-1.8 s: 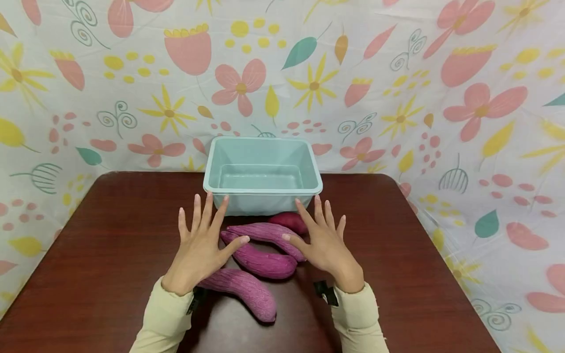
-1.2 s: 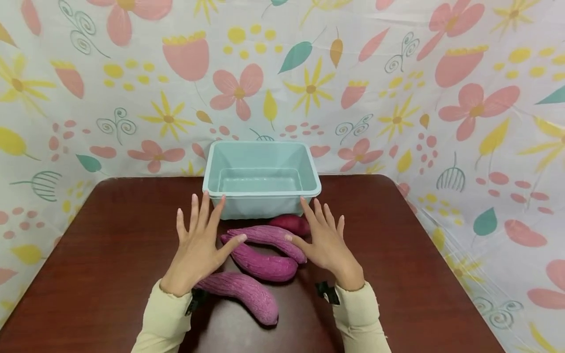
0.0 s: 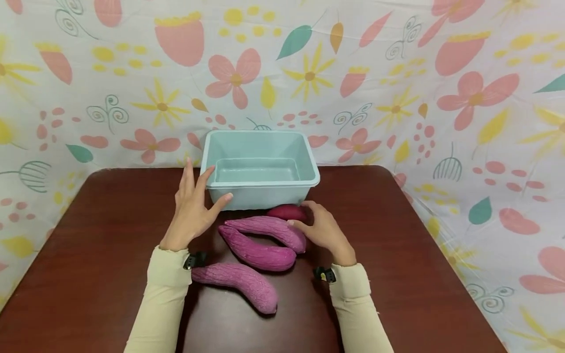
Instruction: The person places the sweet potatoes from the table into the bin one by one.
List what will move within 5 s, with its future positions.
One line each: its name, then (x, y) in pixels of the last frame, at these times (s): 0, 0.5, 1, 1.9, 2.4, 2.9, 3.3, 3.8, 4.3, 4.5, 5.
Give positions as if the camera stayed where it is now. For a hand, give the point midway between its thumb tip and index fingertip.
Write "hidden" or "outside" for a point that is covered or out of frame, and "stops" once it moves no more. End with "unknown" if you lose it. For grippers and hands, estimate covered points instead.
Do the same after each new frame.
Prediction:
small dark red sweet potato: (288, 213) (288, 213) (287, 213) (293, 211) (293, 207) (293, 201) (293, 195) (292, 192) (286, 175) (281, 171) (276, 164)
right hand: (305, 213) (303, 211) (303, 213) (307, 210) (307, 206) (308, 201) (309, 196) (309, 192) (302, 175) (297, 172) (292, 164)

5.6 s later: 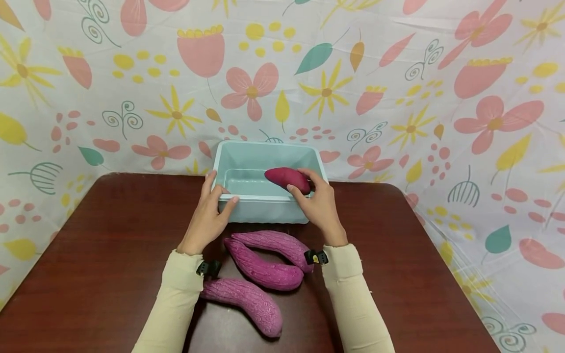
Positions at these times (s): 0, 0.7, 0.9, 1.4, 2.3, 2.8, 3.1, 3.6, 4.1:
small dark red sweet potato: (288, 179) (282, 190) stops
right hand: (302, 178) (311, 192) (314, 206) (312, 215) (302, 234) (294, 243) stops

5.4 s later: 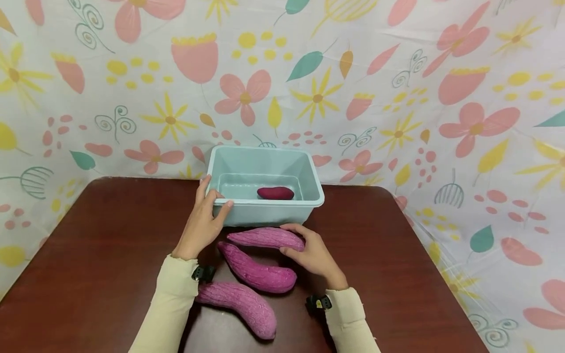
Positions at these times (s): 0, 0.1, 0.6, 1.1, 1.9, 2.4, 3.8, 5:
slender light purple sweet potato: (269, 237) (269, 237) (273, 231) (272, 227) (273, 208) (267, 193) (258, 169) (249, 192)
right hand: (290, 239) (291, 237) (294, 232) (295, 228) (297, 210) (290, 194) (278, 170) (276, 189)

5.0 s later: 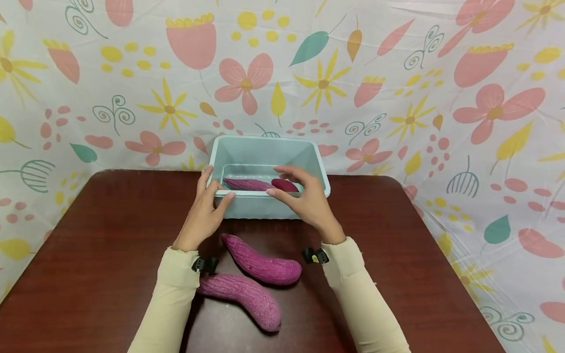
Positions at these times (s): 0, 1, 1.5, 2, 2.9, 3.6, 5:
magenta sweet potato: (260, 266) (260, 266) (260, 266) (260, 266) (259, 263) (266, 253) (287, 224)
right hand: (281, 181) (284, 233) (287, 248) (279, 259) (276, 267) (284, 256) (310, 227)

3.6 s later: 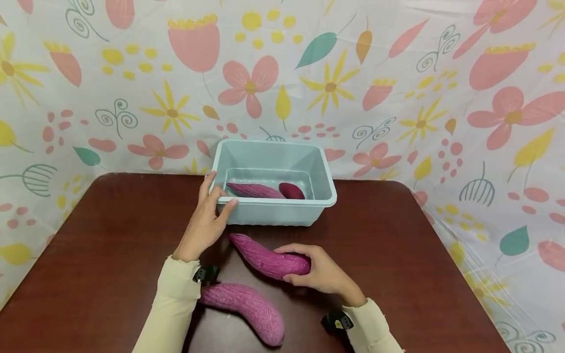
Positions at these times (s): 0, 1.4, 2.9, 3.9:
magenta sweet potato: (269, 262) (293, 234) (285, 179) (285, 179)
right hand: (288, 265) (315, 237) (281, 248) (260, 302)

